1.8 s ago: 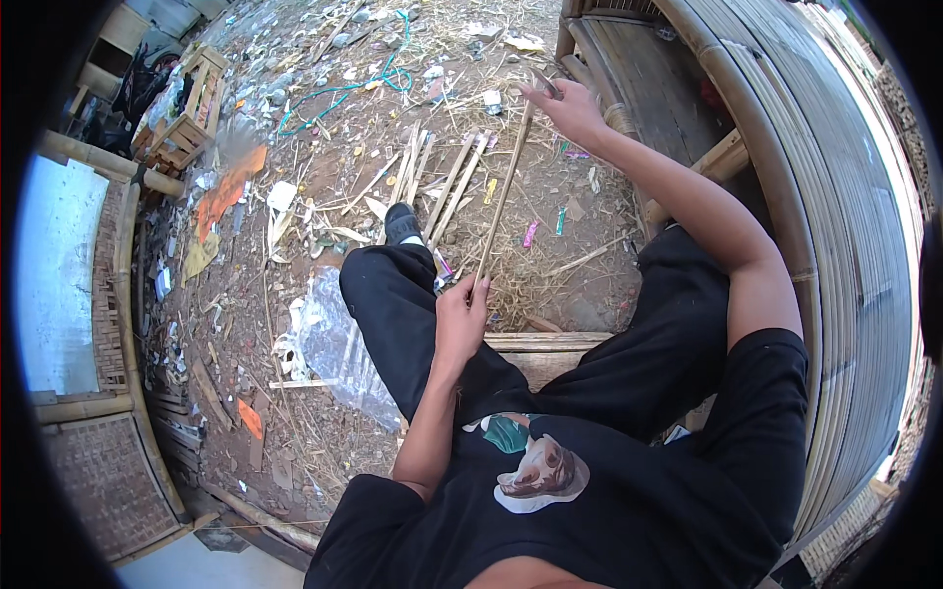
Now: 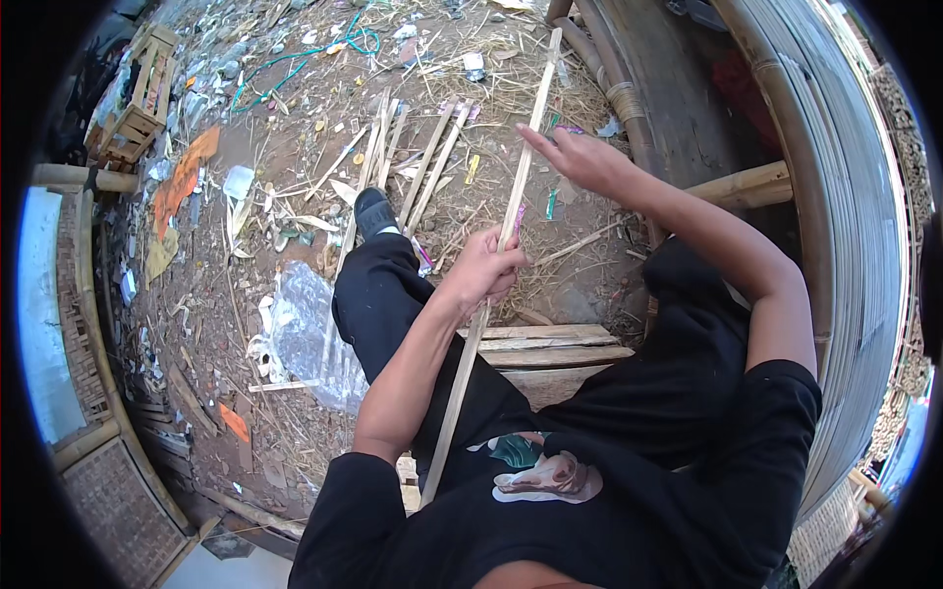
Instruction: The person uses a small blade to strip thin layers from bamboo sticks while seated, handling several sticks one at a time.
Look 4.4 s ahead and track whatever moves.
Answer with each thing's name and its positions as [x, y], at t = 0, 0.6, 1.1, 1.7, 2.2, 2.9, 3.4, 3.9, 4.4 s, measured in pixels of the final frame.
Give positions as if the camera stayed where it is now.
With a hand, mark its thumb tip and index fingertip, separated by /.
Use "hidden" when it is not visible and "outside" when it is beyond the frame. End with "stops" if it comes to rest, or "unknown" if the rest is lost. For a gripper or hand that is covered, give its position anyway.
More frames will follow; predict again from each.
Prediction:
long flat bamboo strip: [495, 274] [510, 266] [519, 273] [511, 275] [497, 290] [511, 278] stops
small knife: [551, 138] [590, 64] [593, 56] [550, 132] [552, 181] [572, 129] stops
left hand: [531, 247]/[508, 240] [528, 216]/[526, 254] [549, 231]/[540, 256] [550, 224]/[541, 243] [528, 216]/[528, 230] [540, 221]/[533, 224] stops
right hand: [563, 158]/[520, 132] [598, 68]/[580, 45] [607, 60]/[583, 38] [565, 120]/[537, 111] [564, 176]/[529, 169] [578, 123]/[552, 110] [576, 138]/[554, 125] [570, 133]/[564, 126] [572, 130]/[565, 127]

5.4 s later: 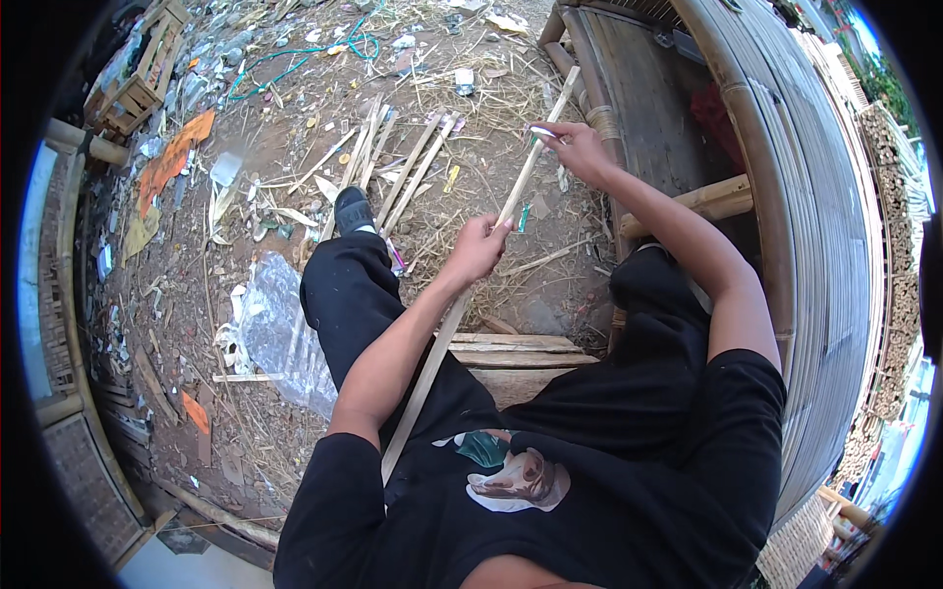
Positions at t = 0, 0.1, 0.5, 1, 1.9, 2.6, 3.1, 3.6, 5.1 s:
small knife: [547, 134] [546, 134] [556, 112] [506, 153] [532, 137] [505, 160] [522, 136] [523, 143] [507, 149]
left hand: [507, 219]/[513, 228] [508, 217]/[515, 227] [508, 211]/[520, 222] [495, 197]/[507, 206] [498, 201]/[511, 214] [497, 201]/[503, 218] [511, 212]/[501, 222] [515, 231]/[493, 224] [508, 238]/[489, 225]
right hand: [540, 135]/[534, 123] [541, 131]/[534, 121] [553, 105]/[547, 94] [515, 138]/[502, 127] [537, 126]/[523, 114] [519, 142]/[500, 132] [529, 138]/[509, 126] [532, 132]/[513, 118] [521, 140]/[504, 129]

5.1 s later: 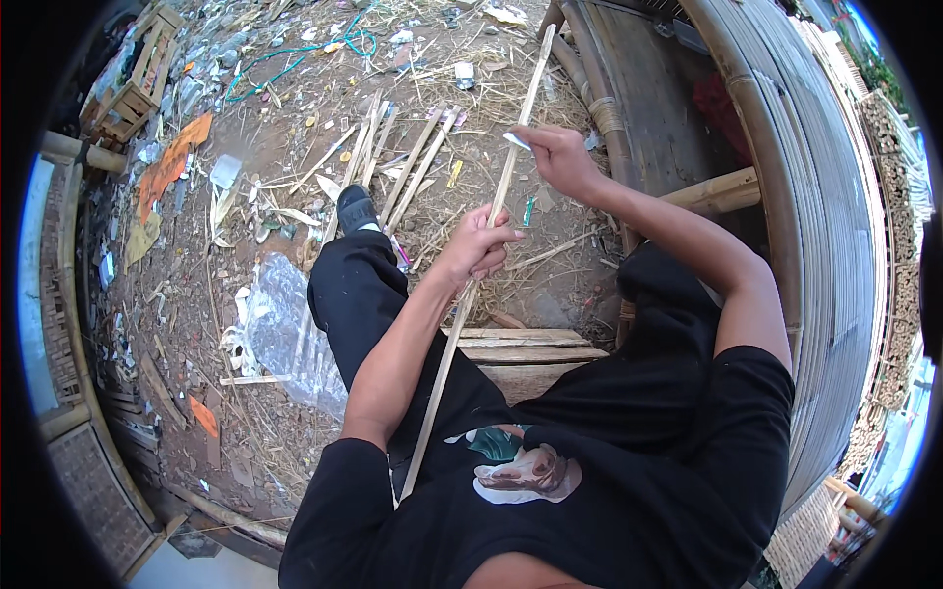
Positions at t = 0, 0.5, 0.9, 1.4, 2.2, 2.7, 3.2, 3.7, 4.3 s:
long flat bamboo strip: [476, 268] [478, 267] [478, 265] [479, 266] [479, 263] [494, 261] [494, 267] [475, 278] [473, 282]
small knife: [520, 141] [524, 136] [521, 154] [520, 165] [572, 150] [585, 107] [580, 118] [548, 130] [545, 141]
left hand: [522, 232]/[503, 219] [521, 231]/[501, 217] [519, 226]/[498, 215] [520, 226]/[499, 216] [514, 211]/[512, 216] [521, 218]/[534, 233] [526, 214]/[540, 221] [511, 198]/[530, 199] [513, 204]/[521, 208]
right hand: [534, 132]/[517, 121] [533, 139]/[512, 125] [514, 157]/[502, 131] [511, 162]/[499, 148] [560, 151]/[555, 128] [579, 101]/[584, 110] [562, 113]/[564, 132] [560, 127]/[556, 127] [567, 152]/[526, 128]

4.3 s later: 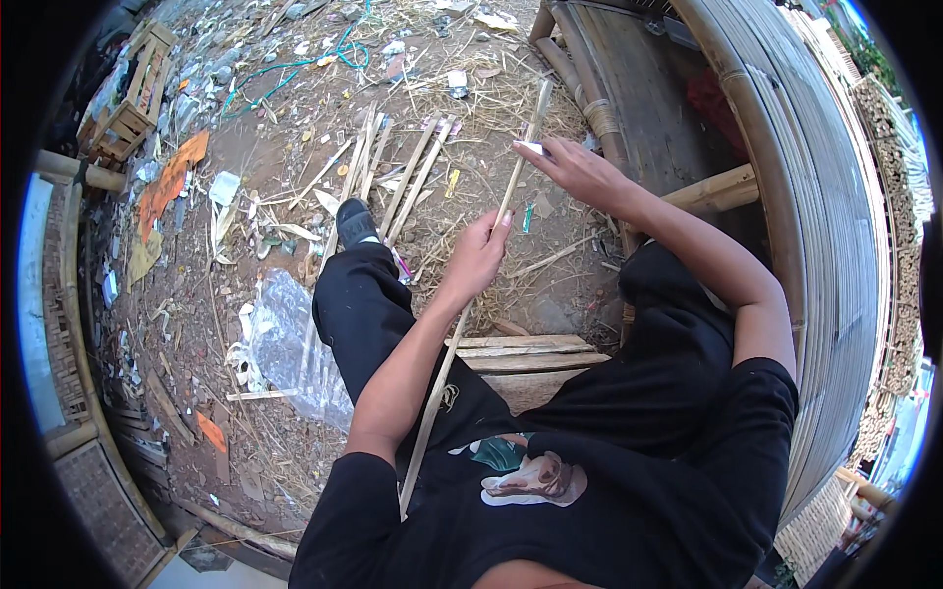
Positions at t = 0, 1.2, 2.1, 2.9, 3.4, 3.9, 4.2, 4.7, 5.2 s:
small knife: [536, 149] [547, 145] [544, 146] [532, 169] [527, 171] [548, 146] [544, 144] [518, 184] [517, 170]
left hand: [508, 215]/[516, 218] [505, 221]/[503, 226] [506, 225]/[509, 223] [506, 228]/[509, 227] [506, 230]/[507, 232] [508, 230]/[506, 233] [502, 229]/[501, 231] [491, 209]/[514, 219] [491, 209]/[507, 220]
right hand: [559, 159]/[517, 137] [559, 160]/[521, 140] [561, 159]/[521, 138] [553, 175]/[513, 153] [551, 178]/[512, 156] [564, 157]/[526, 135] [561, 149]/[520, 124] [546, 203]/[500, 175] [539, 186]/[496, 159]

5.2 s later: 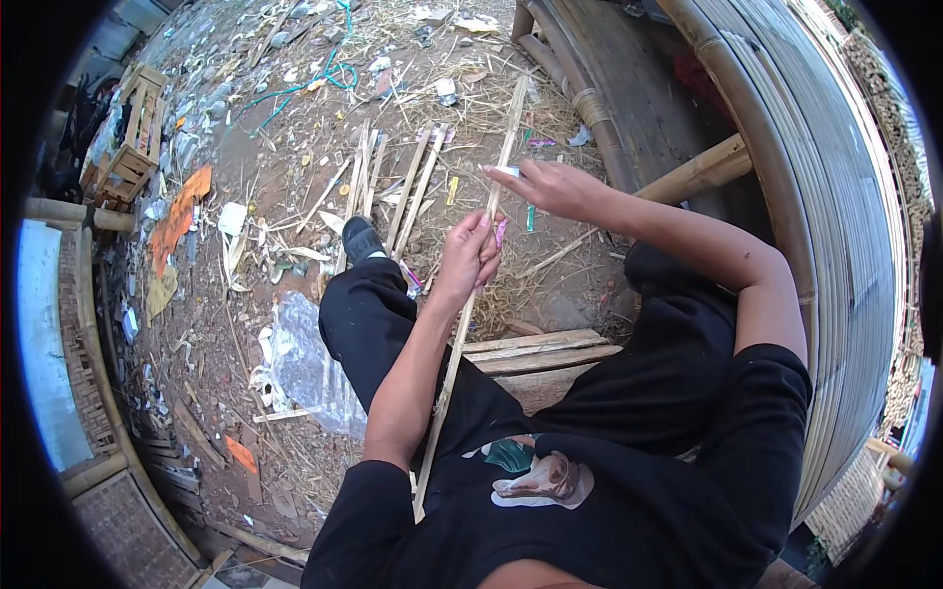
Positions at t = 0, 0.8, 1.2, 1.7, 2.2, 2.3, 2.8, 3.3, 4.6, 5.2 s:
long flat bamboo strip: [470, 294] [473, 299] [476, 303] [472, 299] [473, 299] [469, 303] [474, 299] [468, 295] [442, 375] [434, 363]
small knife: [508, 171] [516, 147] [520, 153] [517, 155] [517, 161] [524, 150] [528, 147] [527, 141] [484, 271] [486, 181]
left hand: [486, 213]/[503, 221] [492, 213]/[508, 217] [494, 218]/[510, 221] [490, 220]/[505, 225] [493, 218]/[509, 224] [490, 217]/[506, 224] [493, 215]/[509, 222] [488, 214]/[504, 217] [450, 318]/[464, 303] [440, 373]/[448, 378]
right hand: [533, 184]/[485, 163] [538, 162]/[489, 150] [541, 166]/[492, 152] [536, 167]/[490, 147] [541, 165]/[496, 152] [541, 160]/[497, 149] [546, 148]/[500, 150] [543, 147]/[496, 138] [449, 275]/[447, 290] [459, 182]/[455, 197]

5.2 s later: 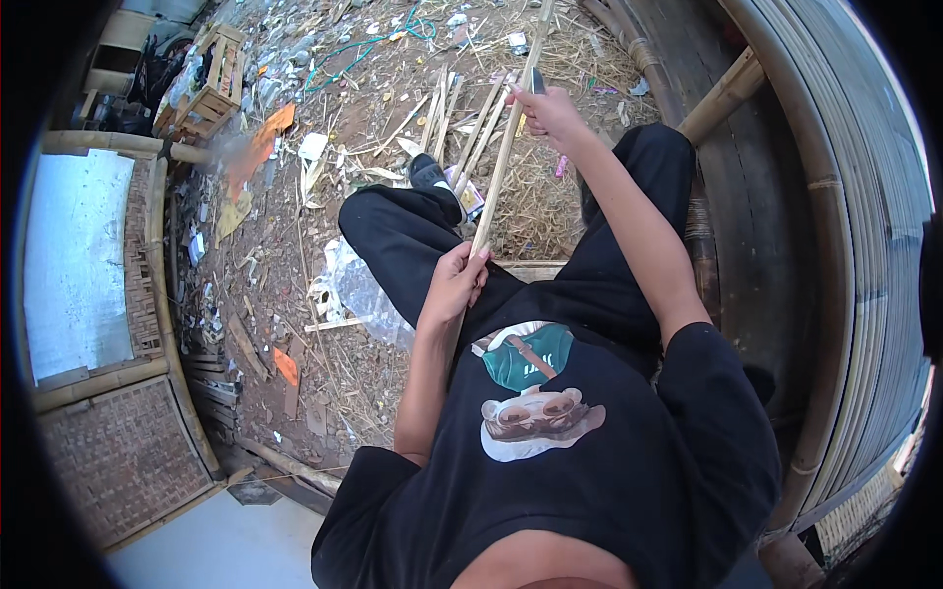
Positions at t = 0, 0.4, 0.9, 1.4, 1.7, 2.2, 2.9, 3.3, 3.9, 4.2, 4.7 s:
long flat bamboo strip: [482, 236] [491, 232] [495, 228] [496, 228] [495, 230] [497, 227] [496, 226] [505, 223] stops
small knife: [538, 84] [528, 104] [504, 134] [511, 130] [501, 171] [507, 150] [505, 169] [508, 168] [506, 187] [509, 181] [511, 172]
left hand: [487, 245]/[494, 256] [498, 229]/[500, 243] [502, 222]/[509, 230] [507, 217]/[514, 226] [520, 225]/[507, 236] [527, 226]/[507, 231] [528, 228]/[505, 232] [532, 231]/[510, 233] [534, 234]/[511, 233] [534, 231]/[511, 232] [532, 226]/[515, 231]
right hand: [514, 83]/[512, 98] [522, 100]/[521, 90] [511, 135]/[494, 123] [521, 128]/[499, 115] [513, 161]/[487, 153] [515, 157]/[491, 146] [521, 164]/[497, 150] [520, 163]/[496, 153] [518, 173]/[495, 165] [523, 167]/[498, 157] [527, 177]/[500, 162]

